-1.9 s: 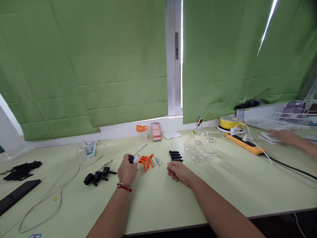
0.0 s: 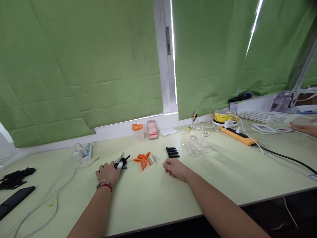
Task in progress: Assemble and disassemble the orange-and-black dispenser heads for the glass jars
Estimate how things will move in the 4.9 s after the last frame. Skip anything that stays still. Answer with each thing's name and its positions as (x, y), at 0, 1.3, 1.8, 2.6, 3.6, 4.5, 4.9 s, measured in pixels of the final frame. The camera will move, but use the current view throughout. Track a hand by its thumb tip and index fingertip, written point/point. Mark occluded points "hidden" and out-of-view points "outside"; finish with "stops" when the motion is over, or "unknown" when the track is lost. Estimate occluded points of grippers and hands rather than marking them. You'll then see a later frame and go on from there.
black plastic spout: (174, 156) (173, 157) (166, 171) (162, 173) (156, 180) (157, 175) (152, 171)
left hand: (120, 163)/(115, 166) (125, 166)/(127, 158) (159, 179)/(162, 165) (160, 180)/(165, 181) (159, 183)/(163, 183) (155, 178)/(161, 172) (153, 172)/(157, 165)
right hand: (162, 164)/(165, 169) (177, 158)/(175, 157) (171, 164)/(170, 163) (171, 163)/(167, 161) (169, 163)/(167, 162) (172, 164)/(170, 162) (172, 160)/(170, 157)

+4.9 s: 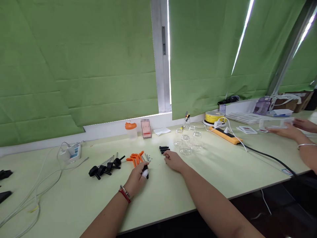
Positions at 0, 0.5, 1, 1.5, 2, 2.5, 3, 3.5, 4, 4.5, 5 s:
black plastic spout: (146, 171) (146, 169) (149, 169) (150, 168) (150, 169) (149, 169) (149, 169) (149, 169) (149, 169) (148, 171) (146, 182)
left hand: (146, 171)/(150, 164) (148, 173)/(150, 164) (151, 173)/(153, 168) (152, 173)/(154, 168) (152, 173)/(154, 169) (152, 174)/(151, 171) (152, 174)/(151, 171) (152, 174)/(152, 169) (152, 175)/(152, 170) (154, 175)/(152, 170) (150, 172)/(148, 172)
right hand: (165, 159)/(163, 156) (157, 166)/(156, 169) (156, 162)/(154, 165) (152, 165)/(151, 166) (152, 165)/(151, 166) (163, 161)/(160, 162) (154, 160)/(151, 156) (153, 165)/(149, 162) (154, 167)/(152, 169) (151, 170)/(150, 170) (156, 163)/(153, 164)

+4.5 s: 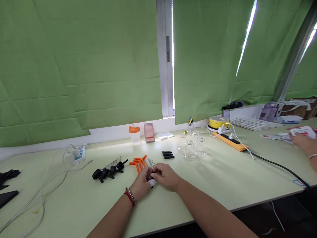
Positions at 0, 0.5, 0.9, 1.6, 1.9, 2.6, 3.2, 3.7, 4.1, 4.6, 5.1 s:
black plastic spout: (151, 176) (150, 186) (142, 189) (134, 182) stops
black plastic spout: (169, 157) (169, 157) (168, 157) (165, 165) (162, 170) (160, 175) (155, 176) (154, 178) (151, 177) stops
left hand: (157, 180)/(155, 175) (153, 177)/(152, 177) (146, 179)/(146, 180) (133, 176)/(134, 178) (132, 171)/(134, 171) (155, 184)/(161, 183) (158, 183)/(160, 185) (156, 184)/(160, 182) (154, 177)/(153, 169) (154, 180)/(154, 172) (154, 181)/(154, 172)
right hand: (154, 175)/(153, 175) (159, 167)/(156, 169) (173, 160)/(168, 157) (170, 166)/(168, 165) (167, 171)/(165, 170) (172, 159)/(167, 157) (171, 159)/(166, 158) (170, 159)/(166, 161) (166, 165)/(162, 166) (164, 168)/(158, 169) (168, 166)/(165, 165)

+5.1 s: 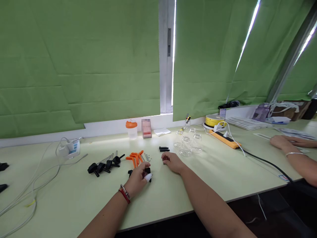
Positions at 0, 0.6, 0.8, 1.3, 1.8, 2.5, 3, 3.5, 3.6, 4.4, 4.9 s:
left hand: (150, 175)/(151, 167) (152, 177)/(154, 172) stops
right hand: (165, 162)/(162, 160) (166, 162)/(163, 160) (166, 162)/(163, 160) (164, 157)/(163, 154) (161, 157)/(160, 154) (166, 164)/(165, 165) (157, 163)/(156, 165) (153, 169)/(153, 169) (153, 169)/(153, 169) (154, 161)/(150, 158) (151, 166)/(150, 160)

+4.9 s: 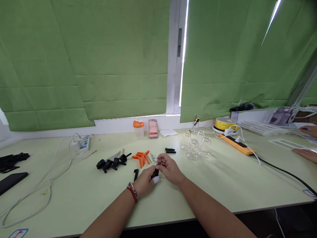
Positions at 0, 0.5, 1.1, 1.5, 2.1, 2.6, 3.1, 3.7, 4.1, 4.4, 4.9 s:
black plastic spout: (156, 173) (156, 173) (156, 173) (156, 173) (156, 172) (156, 174) (155, 174) (154, 174) (150, 177) (147, 179) (142, 182)
left hand: (158, 178)/(159, 175) (158, 179)/(160, 175) (158, 179)/(159, 176) (158, 179)/(160, 175) (158, 178)/(159, 176) (158, 178)/(160, 175) (159, 177)/(158, 177) (158, 177)/(159, 172) (150, 177)/(155, 177) (148, 175)/(153, 178) (144, 169)/(145, 172)
right hand: (157, 166)/(157, 160) (157, 167)/(159, 165) (158, 167)/(159, 165) (158, 167)/(159, 165) (158, 166)/(160, 164) (157, 169)/(159, 167) (157, 173)/(159, 174) (158, 173)/(158, 176) (174, 156)/(172, 152) (174, 157)/(170, 153) (173, 159)/(170, 158)

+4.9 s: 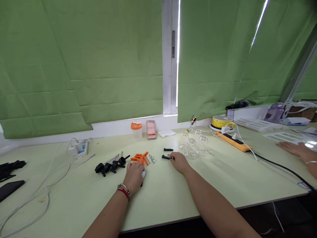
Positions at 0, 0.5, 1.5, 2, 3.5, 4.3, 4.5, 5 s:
black plastic spout: (142, 184) (136, 183) (127, 185) (129, 179) stops
black plastic spout: (166, 157) (165, 160) (166, 160) (161, 164) (154, 169) (155, 171) stops
left hand: (143, 171)/(144, 174) (137, 172)/(140, 173) (136, 168)/(134, 170) (156, 174)/(160, 165) (155, 172)/(157, 167) (159, 174)/(157, 174) (160, 176)/(158, 176) (160, 177)/(158, 176)
right hand: (172, 159)/(169, 158) (171, 160)/(170, 160) (170, 160)/(167, 161) (163, 169)/(160, 171) (167, 166)/(165, 163) stops

